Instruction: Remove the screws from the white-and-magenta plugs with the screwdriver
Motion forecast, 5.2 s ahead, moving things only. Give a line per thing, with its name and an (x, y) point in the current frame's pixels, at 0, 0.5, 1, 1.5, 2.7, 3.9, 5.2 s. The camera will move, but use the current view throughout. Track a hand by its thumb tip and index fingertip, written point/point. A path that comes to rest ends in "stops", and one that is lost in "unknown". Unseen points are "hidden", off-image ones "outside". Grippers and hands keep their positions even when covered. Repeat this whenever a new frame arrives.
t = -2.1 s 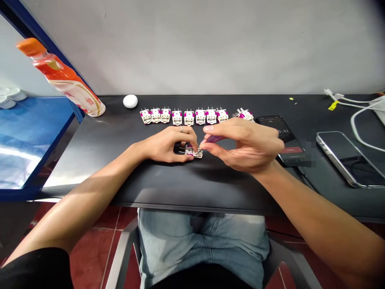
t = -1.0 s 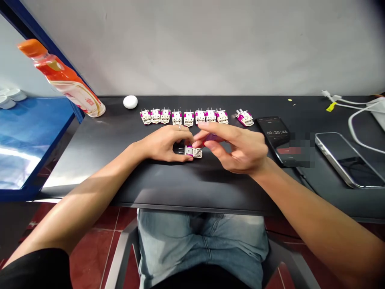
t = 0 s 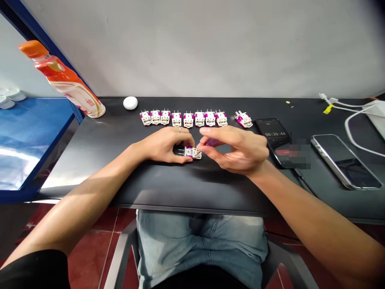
right hand: (199, 145)/(203, 130) (202, 143)/(197, 125) (198, 152)/(196, 128) (199, 149)/(201, 129) (201, 151)/(200, 133) (203, 146)/(202, 130) (201, 145)/(195, 137)

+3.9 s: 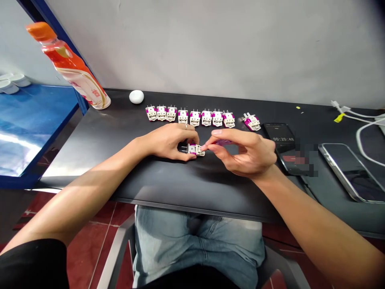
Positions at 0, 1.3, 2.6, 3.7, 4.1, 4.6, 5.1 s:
purple-handled screwdriver: (219, 143) (219, 139) (216, 139) (212, 135) (216, 137) (216, 128) (213, 126)
left hand: (194, 156)/(194, 149) (193, 156)/(194, 148) (194, 157)/(194, 149) (194, 156)/(197, 148) (196, 158)/(193, 145) (179, 133)/(184, 132) (178, 133)/(183, 132)
right hand: (210, 145)/(216, 127) (209, 144)/(205, 135) (210, 139)/(215, 115) (210, 139)/(206, 117) (205, 138)/(207, 124) (212, 133)/(215, 127) (207, 131)/(210, 129)

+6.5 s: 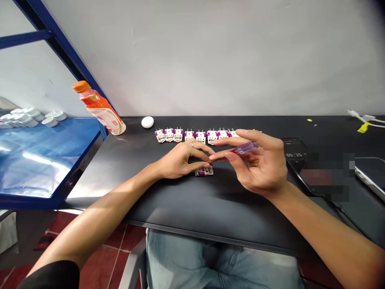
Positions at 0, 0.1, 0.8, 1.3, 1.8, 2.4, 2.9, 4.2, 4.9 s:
purple-handled screwdriver: (238, 150) (240, 149) (243, 149) outside outside outside outside (225, 147) (225, 150)
white-and-magenta plug: (204, 170) (205, 170) (206, 169) (229, 172) (258, 135) (251, 135) hidden hidden hidden
white-and-magenta plug: (260, 137) (260, 137) (260, 137) (260, 137) (260, 137) (260, 137) (264, 140) (205, 178) (206, 178)
left hand: (212, 167)/(212, 169) (212, 167)/(212, 168) (209, 179)/(209, 154) (229, 183)/(228, 158) (256, 144)/(254, 133) (248, 141)/(241, 132) (263, 148)/(265, 134) (201, 186)/(199, 173) (208, 189)/(203, 172)
right hand: (222, 157)/(234, 132) (223, 156)/(236, 132) (224, 155)/(238, 130) (379, 84)/outside outside outside outside (214, 158)/(218, 135) (214, 158)/(216, 140)

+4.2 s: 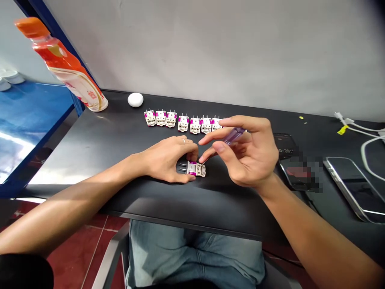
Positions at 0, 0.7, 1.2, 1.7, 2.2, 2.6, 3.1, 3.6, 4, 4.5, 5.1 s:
purple-handled screwdriver: (229, 138) (228, 141) (227, 143) (226, 146) (230, 144) (227, 146) (221, 153) (219, 152) (214, 155) (215, 154) (219, 153)
left hand: (191, 176)/(190, 163) (198, 180)/(194, 162) (194, 175)/(196, 164) (195, 179)/(197, 169) (194, 180)/(198, 171) (194, 180)/(198, 173) (193, 179)/(199, 172) (194, 180)/(197, 166) (193, 177)/(194, 163) stops
right hand: (212, 149)/(225, 123) (212, 150)/(221, 128) (213, 149)/(216, 130) (209, 151)/(217, 134) (212, 150)/(221, 134) (208, 152)/(222, 134) (204, 157)/(216, 139) (216, 151)/(219, 134) (210, 150)/(209, 139) (213, 148)/(217, 135) (213, 150)/(215, 138)

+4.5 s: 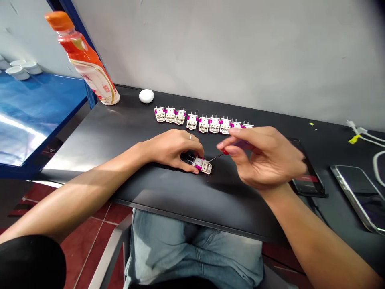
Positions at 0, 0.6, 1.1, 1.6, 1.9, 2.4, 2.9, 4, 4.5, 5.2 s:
purple-handled screwdriver: (226, 150) (230, 149) (234, 148) (235, 142) (231, 140) (236, 145) (230, 142) (232, 155) (226, 146) (226, 147)
left hand: (200, 174)/(201, 161) (200, 174)/(201, 161) (199, 173)/(200, 159) (200, 171)/(200, 157) (199, 173)/(194, 157) (194, 169)/(190, 157) (195, 170)/(191, 158) (194, 172)/(189, 160) (194, 171)/(191, 159) (194, 171)/(187, 159)
right hand: (223, 145)/(232, 130) (223, 148)/(229, 133) (225, 145)/(232, 127) (224, 145)/(225, 125) (226, 144)/(223, 124) (221, 145)/(223, 131) (221, 143)/(223, 122) (220, 148)/(225, 135) (222, 148)/(213, 130) (218, 145)/(216, 138)

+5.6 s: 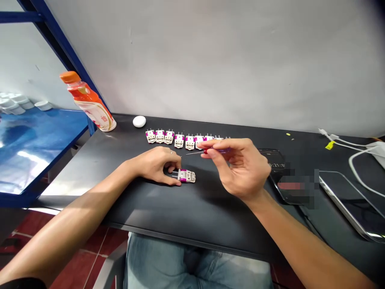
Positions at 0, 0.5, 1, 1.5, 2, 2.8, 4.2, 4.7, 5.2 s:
purple-handled screwdriver: (208, 151) (194, 157) (202, 154) (205, 155) (204, 160) (209, 159) (206, 160) (203, 162) (202, 162)
left hand: (180, 186)/(176, 174) (178, 157)/(168, 162) (177, 157)/(180, 153) (181, 162)/(181, 161) (183, 163)/(187, 166) (186, 168)/(191, 169) (197, 178)/(199, 184) (194, 177)/(198, 183) (193, 175)/(195, 182)
right hand: (204, 156)/(205, 151) (193, 159)/(194, 157) (200, 154)/(204, 152) (205, 156)/(209, 152) (206, 161)/(200, 157) (208, 159)/(206, 152) (203, 162)/(207, 145) (198, 162)/(196, 147) (200, 160)/(205, 145)

